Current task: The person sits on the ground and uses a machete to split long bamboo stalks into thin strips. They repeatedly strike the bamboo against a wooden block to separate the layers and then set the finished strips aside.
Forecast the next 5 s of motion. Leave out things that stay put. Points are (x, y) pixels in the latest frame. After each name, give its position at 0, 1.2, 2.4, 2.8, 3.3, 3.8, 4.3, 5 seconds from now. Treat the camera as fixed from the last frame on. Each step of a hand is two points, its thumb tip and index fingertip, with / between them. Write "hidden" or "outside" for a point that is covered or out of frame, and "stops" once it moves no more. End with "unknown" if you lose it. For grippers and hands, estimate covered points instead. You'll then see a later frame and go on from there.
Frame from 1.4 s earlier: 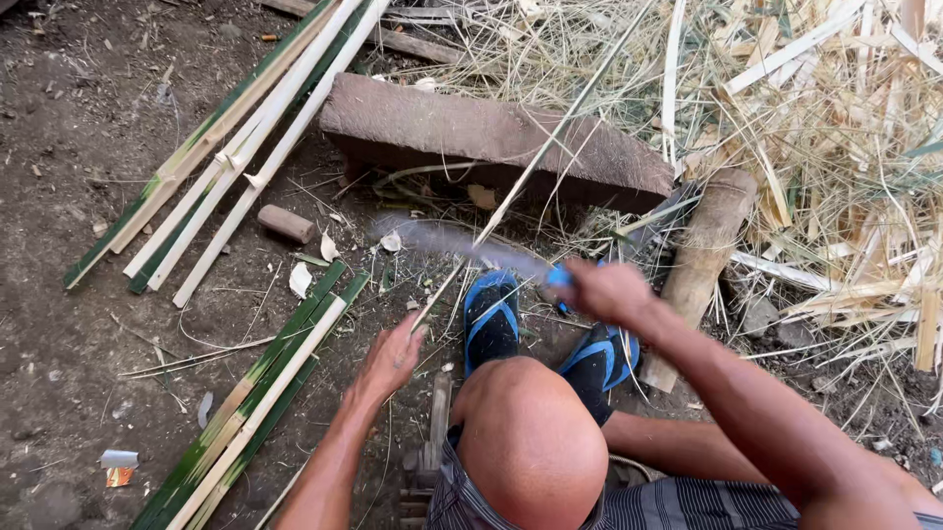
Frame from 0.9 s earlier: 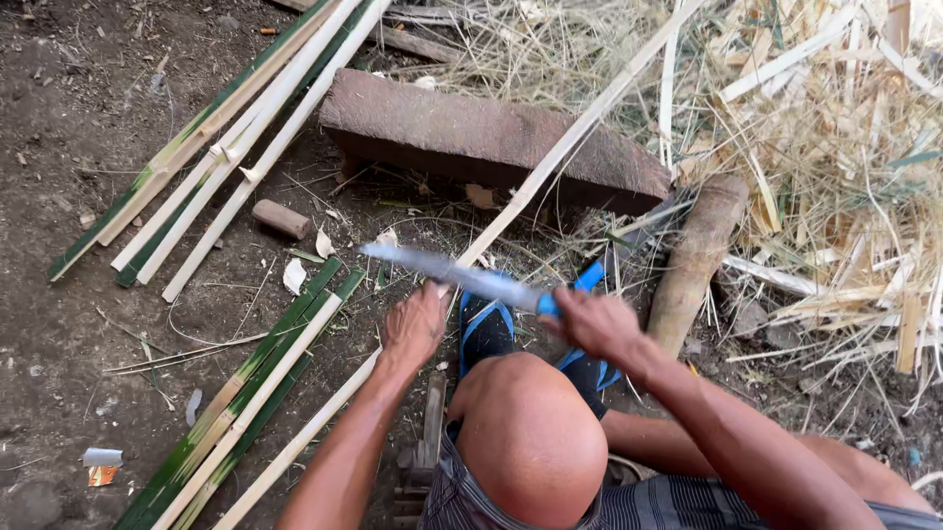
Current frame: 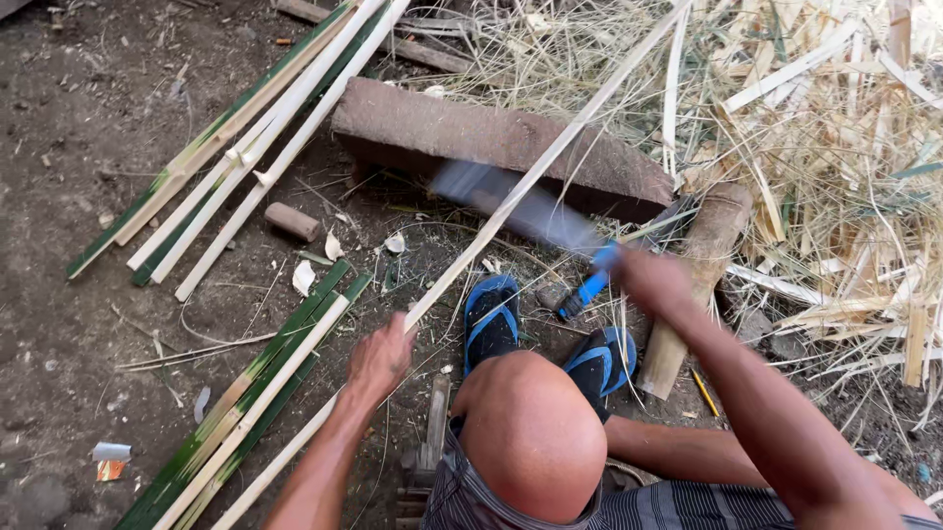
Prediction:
machete with blue handle: (542, 218) (677, 169) (562, 226) (494, 284) (625, 176) (627, 192) (580, 201) (532, 224)
long thin bamboo strip with green skin: (461, 262) (490, 263) (474, 266) (481, 264) (480, 256) (483, 259) (488, 255) (478, 258)
left hand: (410, 331)/(399, 329) (437, 322)/(432, 331) (444, 306)/(440, 289) (438, 310)/(434, 303) (490, 264)/(484, 220) (436, 308)/(430, 310) (438, 316)/(433, 321) (440, 309)/(435, 297)
right hand: (608, 274)/(622, 266) (679, 219)/(700, 240) (576, 275)/(601, 277) (559, 303)/(583, 295) (632, 232)/(648, 246) (639, 234)/(660, 244) (611, 252)/(628, 254) (565, 287)/(591, 281)

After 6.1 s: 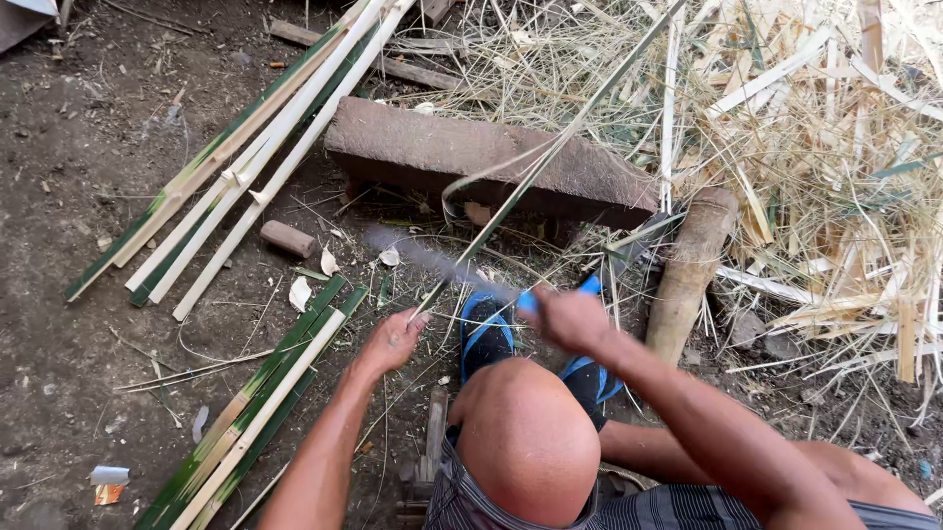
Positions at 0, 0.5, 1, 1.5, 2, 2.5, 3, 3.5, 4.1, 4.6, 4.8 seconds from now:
machete with blue handle: (464, 275) (565, 173) (474, 267) (528, 220) (587, 183) (484, 292) (518, 234) (474, 285) (478, 300) (508, 253) (498, 279)
long thin bamboo strip with green skin: (461, 264) (456, 251) (443, 269) (453, 270) (465, 268) (469, 266) (463, 269) (469, 268) (482, 268) (478, 270) (484, 262)
left hand: (426, 317)/(419, 336) (459, 246)/(457, 246) (429, 295)/(428, 293) (446, 287)/(446, 284) (433, 316)/(430, 296) (430, 312)/(426, 309) (439, 308)/(430, 308) (439, 319)/(442, 318) (450, 312)/(446, 296) (443, 317)/(439, 309) (432, 325)/(430, 315)
right hand: (530, 314)/(547, 300) (586, 227)/(609, 240) (541, 295)/(558, 283) (557, 272)/(580, 275) (612, 232)/(635, 237) (547, 311)/(569, 298) (565, 293)/(592, 287) (535, 313)/(558, 303) (541, 318)/(562, 305) (540, 309)/(563, 302) (563, 308)/(572, 291)

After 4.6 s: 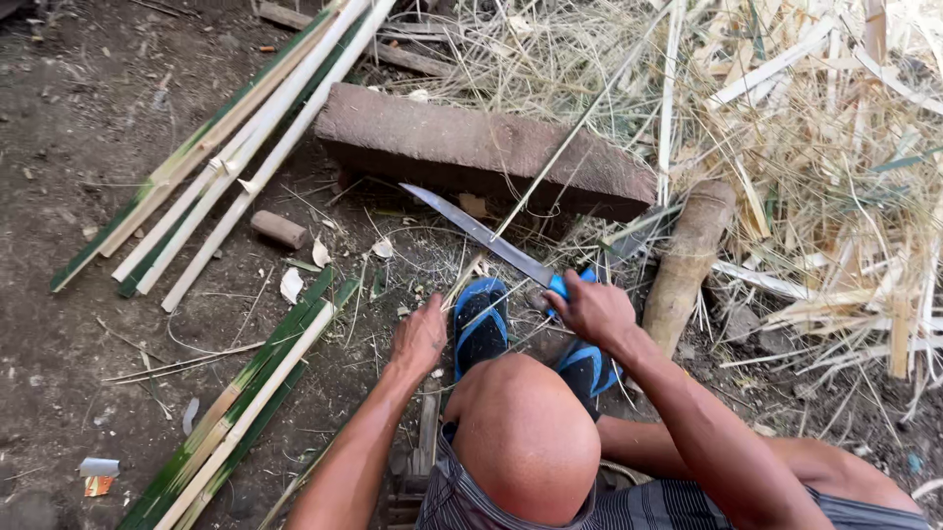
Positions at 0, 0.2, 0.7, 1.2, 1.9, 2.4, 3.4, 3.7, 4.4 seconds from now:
machete with blue handle: (504, 249) (493, 275) (584, 184) (594, 159) (519, 215) (568, 175) (530, 200) (598, 149) (496, 243)
long thin bamboo strip with green skin: (473, 265) (479, 257) (478, 257) (473, 257) (461, 257) (460, 257) (464, 245) (415, 303) (427, 298)
left hand: (437, 312)/(434, 304) (426, 320)/(424, 310) (472, 274)/(473, 234) (424, 324)/(424, 327) (426, 314)/(418, 299) (423, 311)/(422, 311) (468, 245)/(468, 241) (417, 313)/(415, 310) (447, 291)/(434, 294)
right hand: (535, 305)/(559, 299) (558, 305)/(568, 287) (594, 239)/(614, 249) (614, 216)/(642, 227) (557, 269)/(583, 266) (592, 224)/(620, 226) (561, 257)/(585, 251) (612, 211)/(636, 219) (549, 288)/(573, 286)

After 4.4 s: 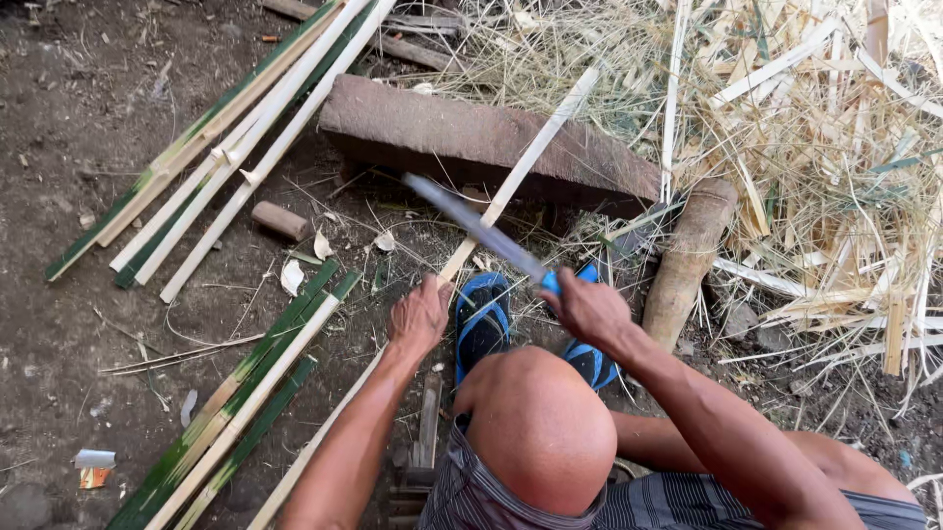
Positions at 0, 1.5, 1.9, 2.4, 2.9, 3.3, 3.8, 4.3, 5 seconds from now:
machete with blue handle: (497, 241) (576, 179) (641, 137) (508, 241) (585, 193) (582, 166) (646, 151) (588, 164) (640, 134)
long thin bamboo strip with green skin: (427, 297) (413, 314) (420, 317) (442, 311) (422, 315) stops
left hand: (447, 290)/(435, 293) (429, 295)/(430, 317) (431, 299)/(432, 321) (453, 306)/(453, 320) (429, 310)/(428, 313) (432, 309)/(429, 313) (421, 320)/(420, 315) (428, 316)/(430, 306) (428, 317)/(427, 298)
right hand: (550, 287)/(574, 285) (601, 226)/(624, 223) (648, 186)/(669, 201) (546, 295)/(570, 291) (613, 247)/(634, 248) (610, 210)/(633, 216) (638, 205)/(659, 222) (611, 215)/(633, 220) (643, 184)/(663, 199)

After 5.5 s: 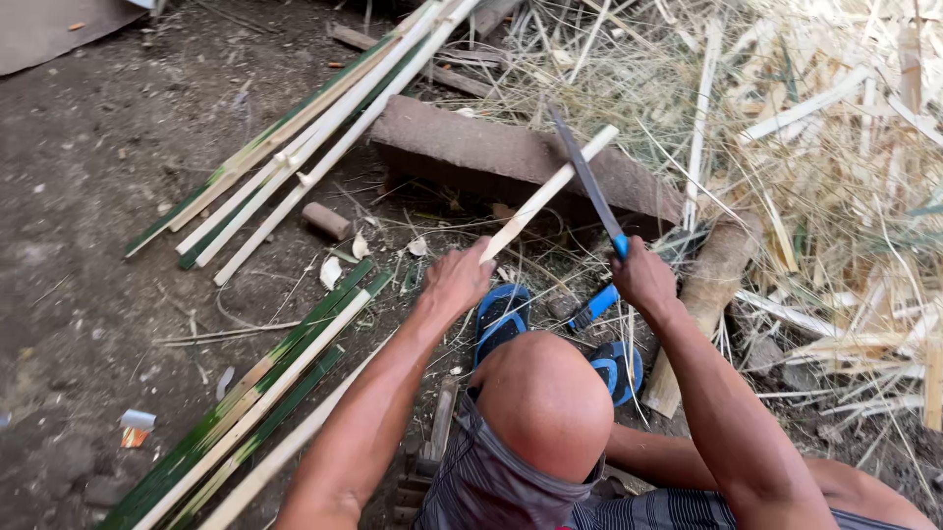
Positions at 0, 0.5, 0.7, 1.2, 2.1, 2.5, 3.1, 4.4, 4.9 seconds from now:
machete with blue handle: (594, 191) (491, 262) (443, 281) (406, 281) (461, 244) (617, 208) (676, 216) (477, 224) (381, 186)
long thin bamboo strip with green skin: (417, 321) (298, 405) (242, 448) (225, 428) stops
bunch of thin bamboo shavings: hidden hidden hidden hidden (453, 343) (443, 182) (584, 219) hidden hidden
left hand: (490, 267)/(484, 246) (391, 353)/(371, 350) (368, 347)/(358, 336) (325, 354)/(316, 336) (440, 340)/(438, 359) (435, 142)/(457, 146) (568, 232)/(567, 228) (425, 260)/(424, 246) (335, 220)/(316, 207)
right hand: (612, 259)/(631, 255) (550, 311)/(561, 294) (496, 330)/(508, 306) (457, 312)/(472, 297) (485, 299)/(507, 297) (595, 282)/(611, 284) (663, 297)/(672, 284) (517, 284)/(533, 276) (402, 221)/(424, 217)

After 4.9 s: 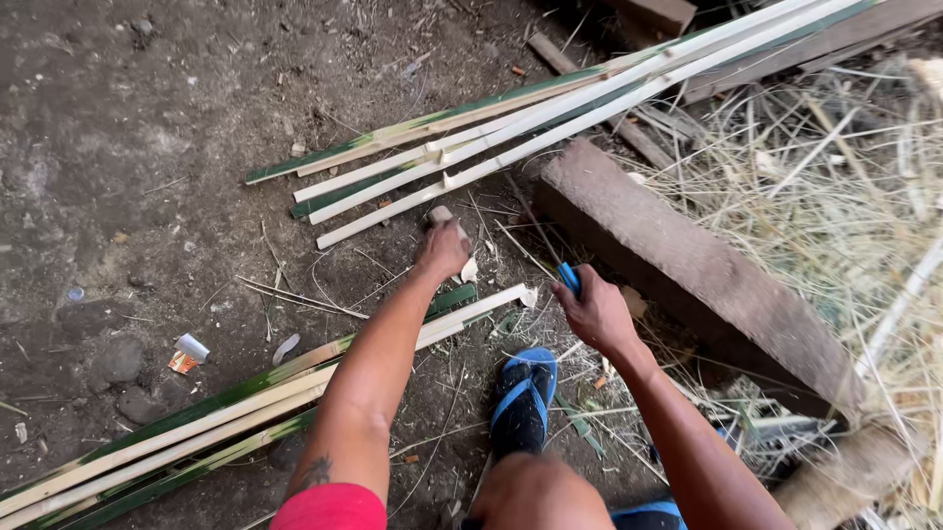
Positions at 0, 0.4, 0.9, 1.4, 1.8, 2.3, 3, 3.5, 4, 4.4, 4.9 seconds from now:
machete with blue handle: (545, 240) (497, 206) (496, 225) (513, 186) (571, 201) (754, 364) (721, 386) (756, 366) (750, 348) (782, 359) (764, 341)
long pale bamboo strip with raised nodes: (575, 124) (557, 134) (577, 120) (560, 125) (619, 170) (748, 334) (863, 364) (879, 369) (861, 371) (853, 385) (871, 379)
left hand: (466, 240)/(451, 218) (439, 216)/(428, 189) (433, 224)/(420, 207) (418, 207)/(415, 188) (501, 251)/(481, 245) (689, 357)/(680, 317) (641, 397)/(640, 411) (628, 406)/(625, 424) (623, 411)/(622, 428) (627, 423)/(607, 422) (606, 432)/(582, 417)
right hand: (553, 285)/(573, 288) (518, 258)/(535, 259) (519, 281)/(539, 291) (529, 243)/(545, 251) (579, 283)/(595, 278) (734, 426)/(754, 418) (736, 462)/(758, 465) (756, 443)/(779, 458) (760, 431)/(778, 443) (785, 426)/(803, 445) (770, 409)/(797, 427)

